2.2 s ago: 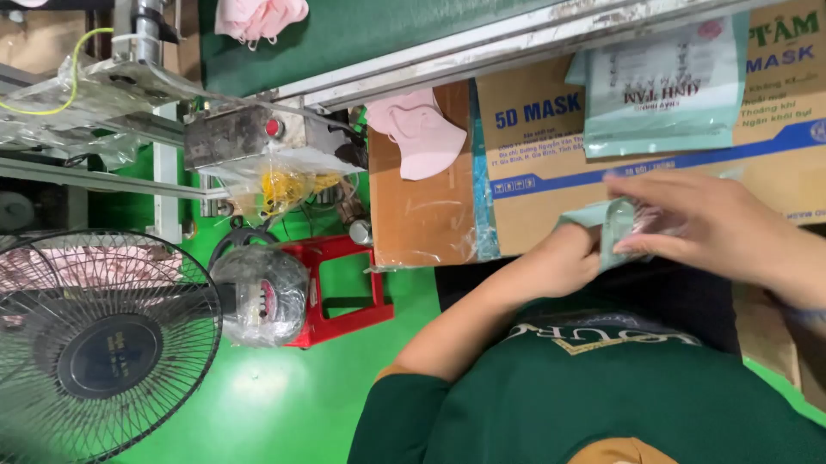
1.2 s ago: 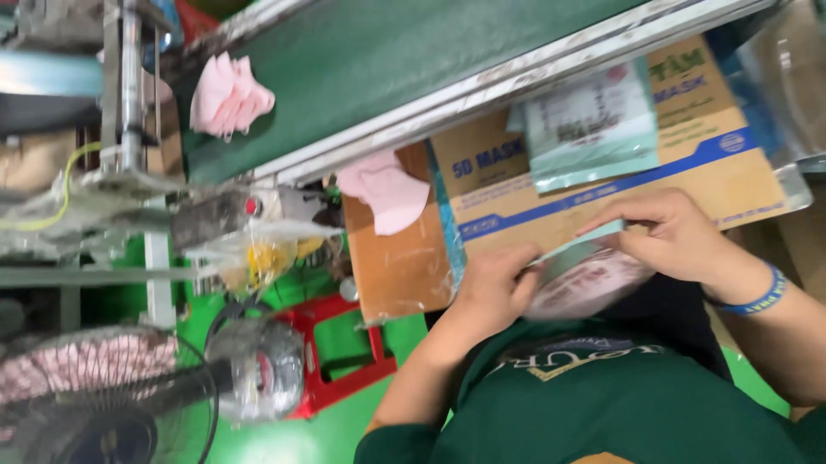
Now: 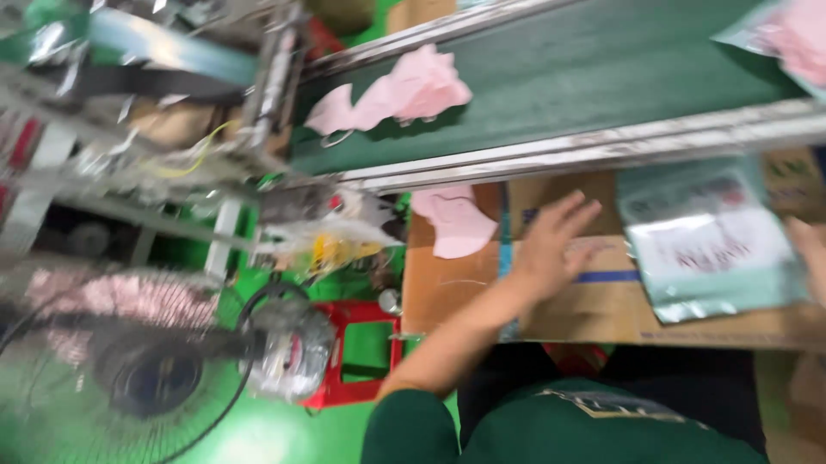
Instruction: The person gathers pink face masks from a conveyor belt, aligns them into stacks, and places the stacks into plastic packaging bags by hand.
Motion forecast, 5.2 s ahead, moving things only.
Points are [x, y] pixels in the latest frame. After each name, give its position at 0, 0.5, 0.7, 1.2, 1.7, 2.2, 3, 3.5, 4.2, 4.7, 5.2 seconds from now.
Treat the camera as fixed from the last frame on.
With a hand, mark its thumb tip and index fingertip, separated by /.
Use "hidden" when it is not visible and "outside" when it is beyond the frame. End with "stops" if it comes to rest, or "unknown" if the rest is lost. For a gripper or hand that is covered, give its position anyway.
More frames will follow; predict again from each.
stack of pink face masks: [416, 88] [428, 69] [461, 46] [626, 268] [580, 303] [609, 312] [570, 321] [600, 299] [641, 364] [649, 406] [601, 331]
teal plastic packaging bag: [710, 242] [710, 242] [710, 242] [710, 242] [710, 242] [710, 242] [710, 242] [710, 242] [710, 242] [674, 266] [699, 265]
left hand: [597, 248]/[593, 206] [433, 103]/[429, 68] [444, 71]/[447, 62] [572, 281]/[557, 227] [558, 306]/[559, 279] [579, 328]/[574, 307] [564, 325]/[557, 294] [575, 339]/[564, 281] [599, 366]/[624, 301] [603, 391]/[630, 377] [601, 319]/[607, 299]
right hand: [764, 226]/[794, 194] [737, 238]/[734, 231] [667, 232]/[667, 209] [643, 303]/[639, 281] [688, 324]/[680, 310] [628, 301]/[666, 207] [585, 334]/[612, 246] [585, 322]/[578, 299] [682, 325]/[687, 298] [657, 332]/[651, 299] [668, 293]/[659, 279]

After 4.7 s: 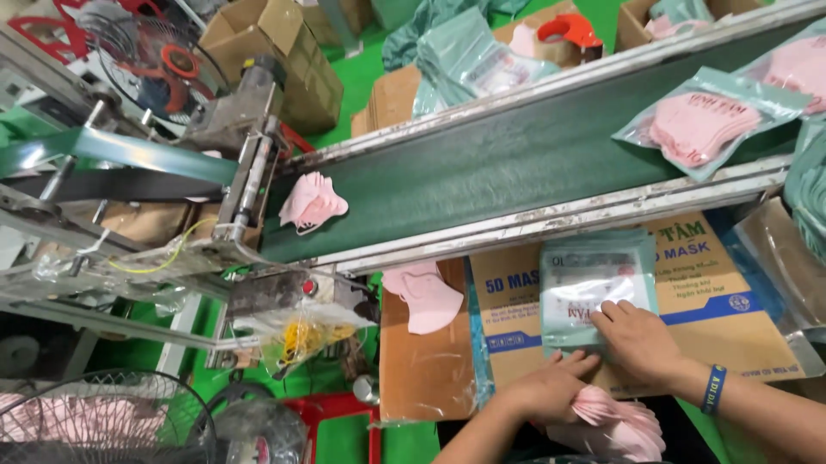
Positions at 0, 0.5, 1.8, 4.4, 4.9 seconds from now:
stack of pink face masks: [613, 423] [544, 361] hidden [588, 145] [588, 145]
teal plastic packaging bag: [598, 286] [602, 288] [618, 390] [587, 145] [587, 145]
stack of pink face masks: [312, 201] [312, 201] [312, 201] [381, 187] [440, 172]
left hand: [577, 422]/[598, 403] [552, 344]/[555, 326] [553, 383]/[552, 371] [388, 217]/[369, 169] [439, 182]/[435, 164]
right hand: [610, 354]/[597, 324] [604, 312]/[595, 302] [593, 383]/[591, 382] [718, 304]/[712, 300] [562, 313]/[559, 271]

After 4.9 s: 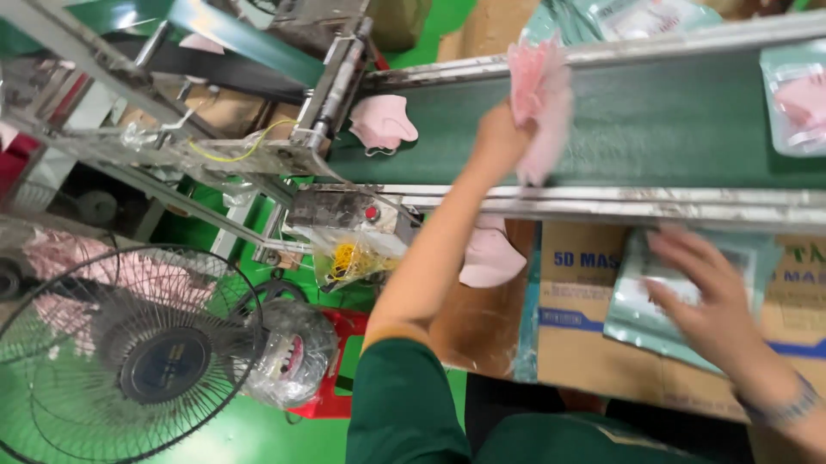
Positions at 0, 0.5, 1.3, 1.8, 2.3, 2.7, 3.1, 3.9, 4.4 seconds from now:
stack of pink face masks: [539, 106] [641, 329] [560, 309] [578, 342] [616, 362] [651, 388] [655, 395] [655, 400] [630, 373]
teal plastic packaging bag: [684, 296] [684, 296] [684, 296] [684, 296] [684, 296] [671, 265] [672, 264] [660, 266] [665, 295]
left hand: [530, 119]/[530, 97] [586, 288]/[563, 221] [552, 327]/[535, 279] [568, 339]/[562, 296] [570, 386]/[578, 356] [609, 377]/[638, 321] [614, 387]/[643, 374] [620, 391]/[640, 375] [591, 360]/[606, 345]
right hand: [645, 286]/[655, 242] [645, 332]/[638, 308] [599, 356]/[579, 291] [581, 343]/[571, 307] [610, 397]/[596, 351] [655, 329]/[658, 315] [660, 316]/[676, 297] [653, 316]/[652, 298] [660, 309]/[642, 304]

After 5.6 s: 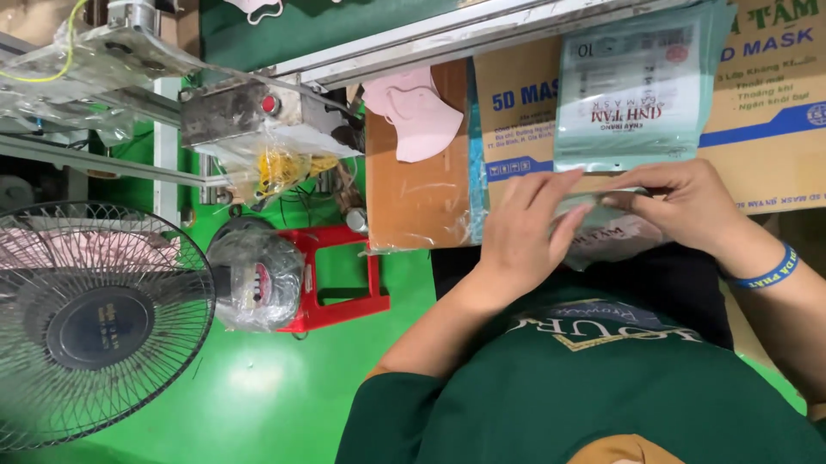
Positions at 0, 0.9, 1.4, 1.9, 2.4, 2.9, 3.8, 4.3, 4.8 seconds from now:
stack of pink face masks: [617, 240] [649, 243] [726, 64] outside outside hidden hidden hidden hidden
teal plastic packaging bag: [614, 229] [646, 233] [718, 53] outside outside hidden hidden hidden hidden
stack of pink face masks: [256, 5] [256, 5] [256, 5] outside outside [511, 215] [562, 204] [633, 235] [634, 243]
left hand: [584, 209]/[577, 174] [598, 215]/[599, 205] [521, 128]/[512, 95] outside [564, 124]/[544, 70] [534, 205]/[497, 124] [539, 248]/[536, 195] [605, 234]/[630, 180] [607, 241]/[629, 217]
right hand: [619, 199]/[609, 188] [661, 196]/[657, 183] unknown

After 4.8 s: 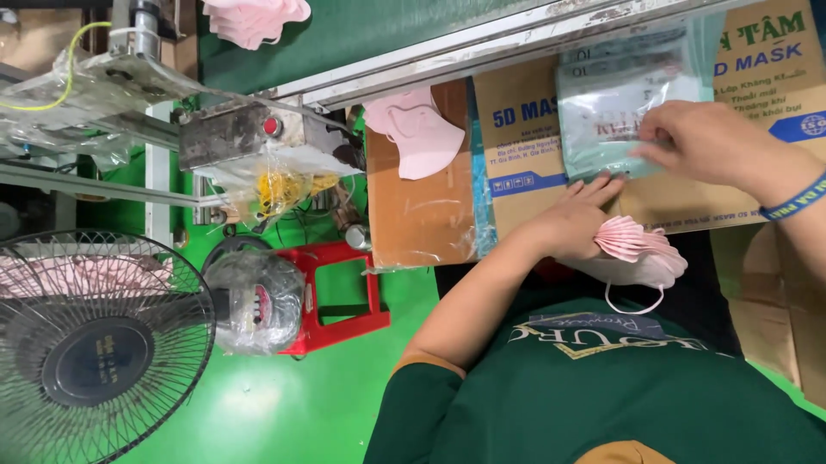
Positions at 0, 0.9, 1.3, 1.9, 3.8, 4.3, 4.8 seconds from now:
stack of pink face masks: [635, 253] [612, 136] [642, 177] [661, 260] outside stops
teal plastic packaging bag: [630, 110] [690, 114] [629, 189] [656, 249] outside stops
stack of pink face masks: [254, 18] [254, 18] [254, 18] [254, 18] outside [697, 115] [561, 191]
left hand: [606, 250]/[625, 225] [577, 174]/[588, 157] [598, 188]/[619, 181] [627, 245]/[621, 205] outside [607, 179]/[564, 81] [539, 228]/[524, 158]
right hand: [646, 150]/[646, 132] [598, 196]/[599, 146] [592, 257]/[569, 216] [674, 219]/[663, 206] [724, 127]/[711, 121] [665, 165]/[676, 130] [579, 225]/[570, 169]

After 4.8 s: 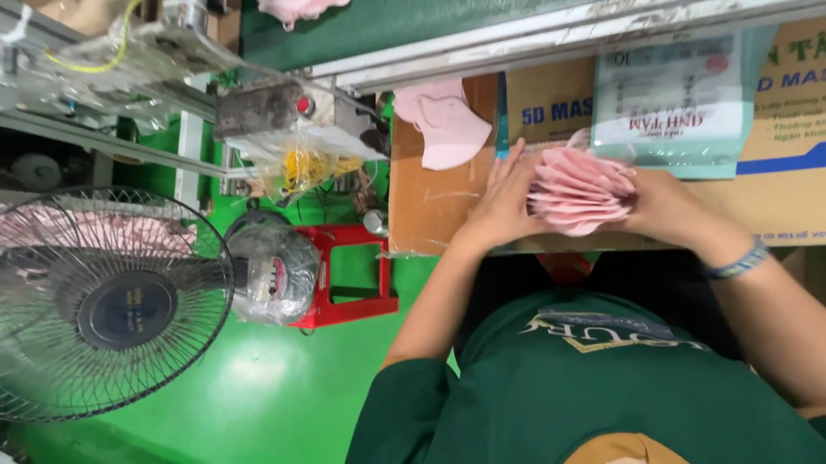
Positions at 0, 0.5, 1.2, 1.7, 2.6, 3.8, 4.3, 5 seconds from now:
stack of pink face masks: [581, 189] [573, 205] [501, 238] [660, 256] [632, 145] [707, 260] [686, 267] outside
teal plastic packaging bag: [671, 106] [671, 106] [761, 73] [710, 96] [674, 129] [704, 247] [680, 255] outside
stack of pink face masks: [299, 9] [299, 9] [299, 9] [299, 9] [299, 9] [299, 9] [299, 9] outside
left hand: [555, 225]/[547, 154] [567, 224]/[554, 158] [548, 199]/[560, 172] [612, 243]/[644, 201] [595, 172]/[609, 157] [626, 240]/[634, 219] [596, 255]/[602, 247] outside
right hand: [595, 226]/[593, 169] [587, 211]/[580, 158] [647, 181]/[644, 153] [675, 159]/[666, 124] [582, 213]/[581, 160] [750, 210]/[738, 214] [746, 222]/[730, 206] unknown

